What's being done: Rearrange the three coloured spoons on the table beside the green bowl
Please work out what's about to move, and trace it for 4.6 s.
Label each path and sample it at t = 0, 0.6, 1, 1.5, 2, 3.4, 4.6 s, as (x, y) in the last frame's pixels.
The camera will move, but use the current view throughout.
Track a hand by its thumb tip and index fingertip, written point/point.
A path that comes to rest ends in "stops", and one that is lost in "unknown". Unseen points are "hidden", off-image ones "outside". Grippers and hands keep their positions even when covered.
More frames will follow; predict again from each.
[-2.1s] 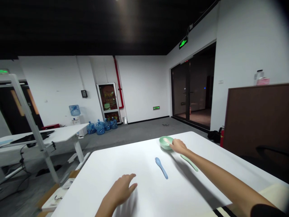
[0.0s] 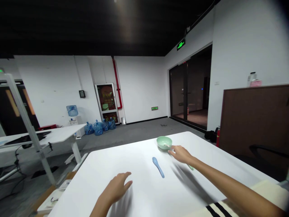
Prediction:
beige spoon: (166, 145) (167, 141) (167, 138) (187, 154) (187, 156) (185, 154) hidden
green spoon: (191, 167) (191, 167) (191, 167) (191, 167) (191, 167) (172, 162) (173, 163)

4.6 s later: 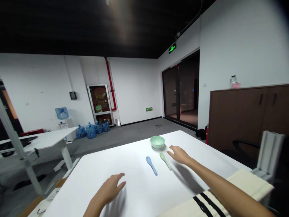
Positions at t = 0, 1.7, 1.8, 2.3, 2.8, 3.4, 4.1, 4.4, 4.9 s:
beige spoon: hidden (159, 144) (159, 144) (159, 144) (159, 144) (159, 144) (157, 144) (154, 142) (154, 159)
right hand: (168, 151)/(170, 149) (159, 144)/(161, 142) (159, 145)/(161, 143) (163, 143)/(166, 140) (167, 157)/(168, 148) (162, 142)/(164, 143) (158, 143)/(160, 143) (155, 145)/(159, 149) (158, 164)/(159, 167)

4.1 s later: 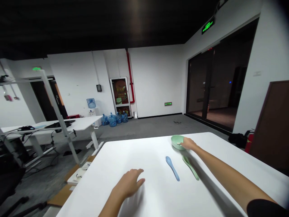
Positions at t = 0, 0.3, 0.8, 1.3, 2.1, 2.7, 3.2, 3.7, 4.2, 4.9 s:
beige spoon: (180, 144) (178, 142) (177, 162) (177, 164) (181, 169) stops
blue spoon: (173, 168) (173, 168) (173, 168) (173, 168) (174, 159) (204, 161) (208, 164) (216, 174) stops
right hand: (180, 143)/(183, 143) (178, 145)/(183, 151) (181, 168)/(183, 171) (181, 170)/(181, 169) (176, 162)/(180, 165) (206, 163)/(207, 164) (206, 166)/(208, 165) (190, 154)/(192, 146) (190, 165)/(190, 152) (190, 163)/(189, 154)

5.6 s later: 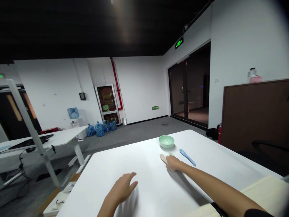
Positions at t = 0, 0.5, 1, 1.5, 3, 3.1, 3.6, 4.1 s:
beige spoon: (165, 160) (164, 140) (167, 143) (168, 143) (166, 142) (166, 143) (165, 139) (168, 157)
right hand: (168, 168)/(168, 165) (165, 142)/(168, 143) (167, 143)/(170, 143) (170, 142)/(173, 143) (167, 143)/(170, 142) (167, 144)/(170, 142) (168, 143)/(170, 145) (173, 165)/(174, 165)

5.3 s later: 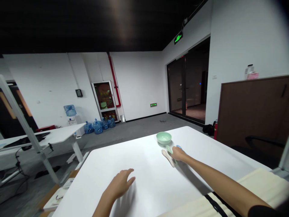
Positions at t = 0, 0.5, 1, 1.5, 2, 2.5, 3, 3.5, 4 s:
green spoon: (171, 151) (156, 159) (155, 161) (155, 163) stops
right hand: (172, 156)/(173, 155) (160, 163)/(159, 161) (154, 163)/(157, 162) (164, 151)/(165, 144) (173, 158)/(174, 147) (173, 157)/(174, 148) (173, 158)/(173, 148) (173, 158)/(173, 148) (168, 153)/(172, 153)

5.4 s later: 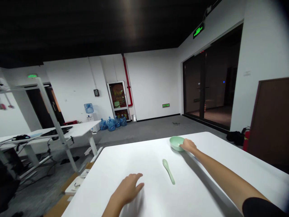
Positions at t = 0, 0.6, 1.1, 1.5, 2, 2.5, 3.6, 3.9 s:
beige spoon: (180, 146) (182, 147) (182, 147) (182, 147) (182, 147) (180, 145) (211, 162) (211, 162)
right hand: (180, 146)/(184, 144) (185, 149)/(187, 145) (189, 165)/(188, 155) (188, 156)/(189, 154) (182, 143)/(184, 144) (180, 145)/(182, 143) (216, 167)/(215, 166) (213, 164)/(215, 164)

